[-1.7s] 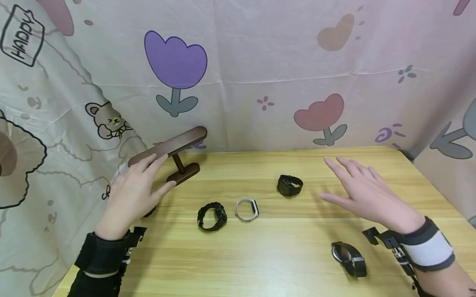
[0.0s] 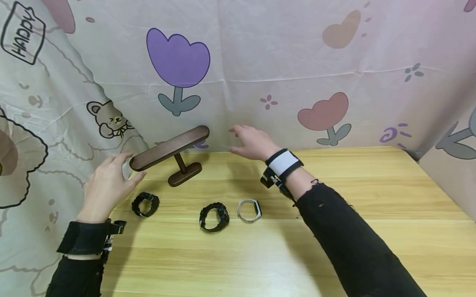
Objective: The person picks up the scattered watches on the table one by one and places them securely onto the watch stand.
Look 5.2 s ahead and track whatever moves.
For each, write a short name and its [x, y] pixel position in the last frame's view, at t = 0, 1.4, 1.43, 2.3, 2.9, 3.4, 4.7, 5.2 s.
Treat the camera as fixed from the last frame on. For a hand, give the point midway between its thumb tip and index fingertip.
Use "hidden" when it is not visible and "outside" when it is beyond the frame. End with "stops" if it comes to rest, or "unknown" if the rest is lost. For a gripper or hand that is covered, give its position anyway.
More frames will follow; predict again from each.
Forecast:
dark wooden T-shaped watch stand: [173, 148] [173, 148] [173, 148] [188, 148] [203, 147] [217, 147] [253, 151] [261, 155]
left hand: [138, 164] [136, 162] [136, 162] [151, 161] [165, 157] [179, 155] [215, 153] [222, 154]
right hand: [231, 139] [207, 133] [207, 133] [224, 135] [239, 136] [253, 137] [296, 150] [306, 155]

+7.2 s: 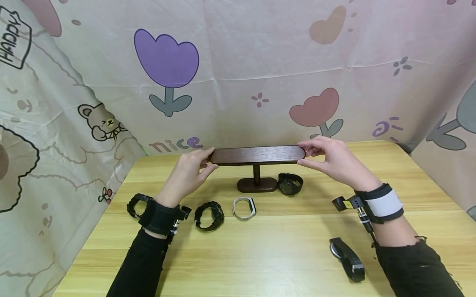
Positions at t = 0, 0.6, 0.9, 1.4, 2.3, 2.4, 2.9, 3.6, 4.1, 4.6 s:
chunky black digital sports watch: [290, 184] [290, 184] [290, 184] [290, 184] [287, 186] [287, 186] [287, 185] [297, 182] [307, 179] [319, 170]
right hand: [304, 155] [304, 154] [305, 156] [299, 177] [292, 189] [291, 189] [291, 190] [299, 189] [310, 184] [323, 175]

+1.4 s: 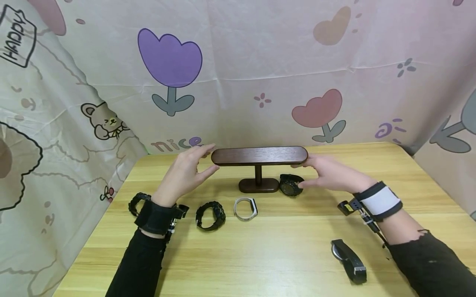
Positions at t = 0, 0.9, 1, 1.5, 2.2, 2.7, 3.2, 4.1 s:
chunky black digital sports watch: [291, 185] [289, 187] [289, 187] [289, 186] [299, 183] [309, 180] [322, 171] [326, 160]
right hand: [301, 178] [294, 190] [293, 190] [293, 191] [301, 190] [312, 185] [325, 176] [329, 162]

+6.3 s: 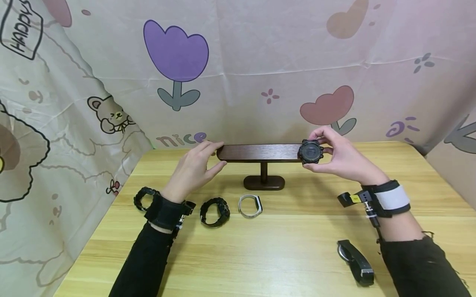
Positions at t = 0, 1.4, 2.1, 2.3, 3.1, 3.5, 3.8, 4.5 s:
chunky black digital sports watch: [310, 152] [290, 151] [280, 151] [278, 152] [274, 152] stops
right hand: [312, 155] [292, 155] [283, 155] [280, 156] [275, 156] [275, 156] [276, 157] [299, 161]

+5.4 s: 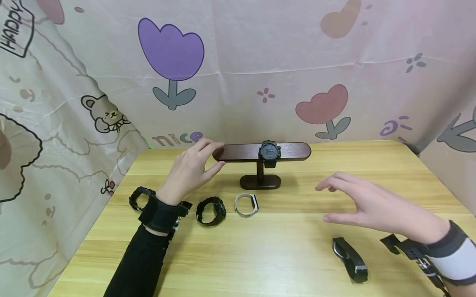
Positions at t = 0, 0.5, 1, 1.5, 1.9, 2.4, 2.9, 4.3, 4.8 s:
black round-faced watch with smooth strap: [350, 259] [350, 259] [350, 259] [350, 259] [349, 258] [341, 250] [333, 243] [308, 200] [298, 192]
left hand: [226, 155] [226, 155] [226, 155] [226, 155] [226, 156] [226, 156] [226, 156] [235, 161] [256, 183]
right hand: [326, 208] [345, 238] [348, 261] [346, 265] [347, 266] [339, 259] [330, 247] [308, 201] [299, 191]

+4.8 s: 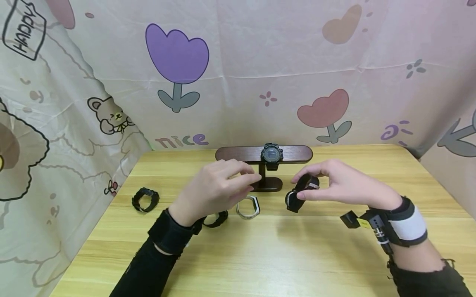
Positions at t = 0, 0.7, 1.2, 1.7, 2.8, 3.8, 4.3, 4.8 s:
black round-faced watch with smooth strap: [300, 193] [298, 193] [295, 196] [293, 196] [292, 197] [287, 204] [281, 194] [275, 184]
left hand: [259, 184] [283, 198] [284, 199] [282, 199] [286, 205] [284, 210] [278, 199] [273, 188]
right hand: [301, 193] [298, 191] [293, 194] [291, 194] [290, 189] [287, 192] [290, 182] [289, 177]

